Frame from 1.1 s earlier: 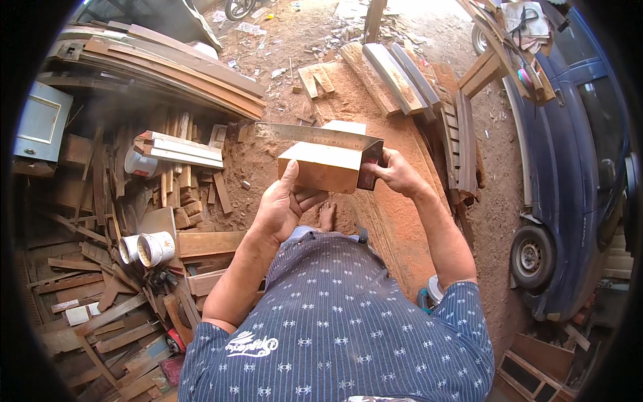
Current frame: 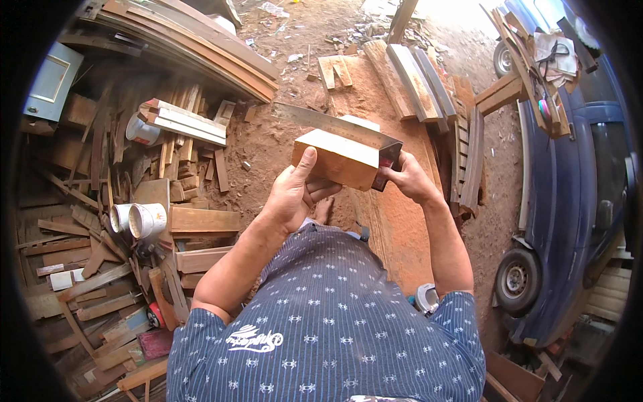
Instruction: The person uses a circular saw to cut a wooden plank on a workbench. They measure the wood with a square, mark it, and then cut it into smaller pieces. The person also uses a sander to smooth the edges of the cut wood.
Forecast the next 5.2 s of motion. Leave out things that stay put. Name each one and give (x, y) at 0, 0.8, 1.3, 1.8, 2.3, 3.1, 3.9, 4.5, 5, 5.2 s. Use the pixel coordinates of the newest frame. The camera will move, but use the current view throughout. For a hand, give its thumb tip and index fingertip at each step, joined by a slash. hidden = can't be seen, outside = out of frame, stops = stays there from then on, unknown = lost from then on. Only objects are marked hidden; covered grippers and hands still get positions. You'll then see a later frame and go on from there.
light wooden plank: (339, 151) (352, 188) (357, 204) (374, 199) (378, 205) (359, 152) stops
metal try square with red label: (354, 133) (415, 187) stops
teal electric planer: hidden hidden (442, 371) (436, 368) (431, 389) (403, 267) (380, 231) (357, 149) (370, 202) (375, 232)
left hand: (310, 150)/(323, 158) (314, 224)/(321, 231) (320, 237)/(332, 241) (347, 218)/(360, 219) (358, 228)/(364, 235) (350, 200)/(345, 195) (374, 215)/(374, 203) (323, 193)/(367, 203) (413, 257)/(450, 270) (412, 268)/(446, 282)
right hand: (378, 168)/(374, 160) (422, 218)/(423, 218) (459, 366)/(462, 373) (433, 384)/(440, 382) (443, 393)/(441, 396) (438, 282)/(419, 275) (381, 240)/(379, 243) (368, 139)/(364, 149) (379, 204)/(375, 210) (385, 239)/(380, 244)

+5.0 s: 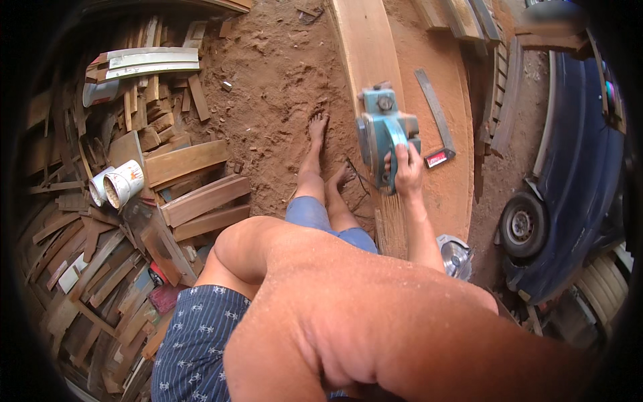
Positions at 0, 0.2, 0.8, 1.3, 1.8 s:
teal electric planer: (387, 139) (391, 178) (366, 56) (379, 91) (393, 174)
left hand: outside/(503, 396) outside/(492, 395) outside outside (267, 171)/(291, 171)
right hand: (400, 144)/(392, 149) (404, 191)/(395, 193) (382, 39)/(375, 55) (396, 84)/(387, 95) (404, 191)/(397, 192)

